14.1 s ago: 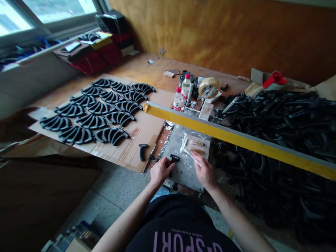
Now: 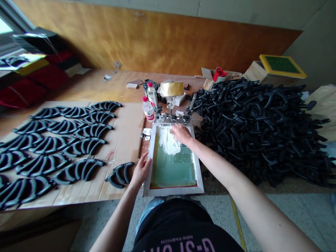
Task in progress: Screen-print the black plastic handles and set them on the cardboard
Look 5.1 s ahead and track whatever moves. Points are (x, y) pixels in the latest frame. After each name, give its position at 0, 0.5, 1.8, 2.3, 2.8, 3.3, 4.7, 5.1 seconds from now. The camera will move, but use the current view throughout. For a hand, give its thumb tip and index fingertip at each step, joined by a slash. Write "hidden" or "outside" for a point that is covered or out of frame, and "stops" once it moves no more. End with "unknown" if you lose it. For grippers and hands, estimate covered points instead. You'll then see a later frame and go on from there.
aluminium screen-printing frame with yellow tape: (173, 159) (173, 159) (170, 127) (170, 127) (175, 144) (173, 159) (193, 121) (193, 121)
small ink-stained squeegee: (173, 131) (175, 148) (175, 113) (175, 113) (175, 113) (173, 131) (175, 111) (175, 111)
black plastic handle: hidden hidden (105, 191) (109, 182) stops
black plastic handle: hidden hidden (209, 145) (184, 144) hidden hidden (176, 145) (175, 144)
left hand: (151, 159)/(149, 153) (151, 158)/(149, 154) (111, 188)/(121, 192) (122, 160)/(120, 170) (131, 131)/(145, 133) (151, 157)/(150, 152) (156, 141)/(158, 139) (173, 161)/(175, 162)
right hand: (173, 134)/(172, 134) (176, 148)/(174, 149) (208, 151)/(205, 152) (187, 146)/(184, 141) unknown

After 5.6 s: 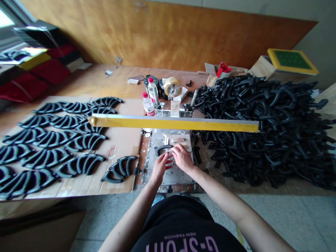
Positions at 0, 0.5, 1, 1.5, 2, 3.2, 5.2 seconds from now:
black plastic handle: (129, 164) (129, 164) (129, 164) (129, 164) (129, 164) (132, 158) (140, 105)
black plastic handle: (122, 166) (122, 166) (122, 166) (122, 166) (122, 166) (126, 162) (136, 105)
black plastic handle: (116, 170) (116, 170) (116, 170) (116, 170) (116, 170) (110, 169) (131, 105)
black plastic handle: (109, 178) (109, 178) (109, 178) (109, 178) (109, 178) (98, 175) (126, 106)
black plastic handle: (164, 148) (159, 151) (139, 168) (106, 185) (103, 184) (94, 182) (123, 109)
black plastic handle: hidden hidden hidden (207, 144) (174, 142) stops
left hand: (169, 153)/(170, 153) (162, 158)/(163, 154) (136, 166)/(139, 170) (107, 183)/(111, 190) (111, 185)/(107, 185) (110, 179)/(111, 170) (101, 150)/(102, 141)
right hand: (173, 153)/(169, 153) (166, 152)/(166, 152) (192, 152)/(193, 151) (203, 149)/(204, 146) (177, 144)/(173, 141) (126, 171)/(130, 167) (120, 111)/(125, 108)

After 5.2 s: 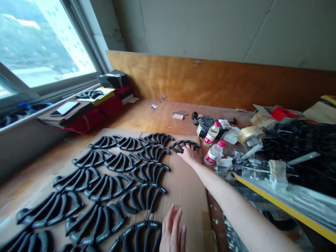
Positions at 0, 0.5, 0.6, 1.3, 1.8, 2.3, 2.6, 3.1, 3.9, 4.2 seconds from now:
aluminium screen-printing frame with yellow tape: (291, 198) (291, 198) (291, 198) outside outside outside outside outside (262, 197) (262, 197)
small ink-stained squeegee: (278, 173) (278, 173) (278, 173) (278, 173) (278, 173) (275, 202) (295, 237) (270, 185) (263, 168) (263, 168)
black plastic handle: (281, 223) (281, 223) (281, 223) (281, 223) hidden hidden hidden hidden outside (204, 238)
left hand: (179, 226)/(181, 210) (181, 226)/(184, 217) (186, 229)/(187, 217) (328, 249)/(306, 232) outside/(253, 234) outside/(248, 233) outside/(251, 236) outside/(262, 239) outside (221, 250)/outside
right hand: (178, 154)/(182, 150) (178, 154)/(179, 146) (178, 167)/(178, 158) (305, 250)/(291, 225) (317, 210)/(314, 187) (292, 212)/(284, 208) (317, 250)/(314, 251) (292, 202)/(284, 183) outside outside/(335, 231)

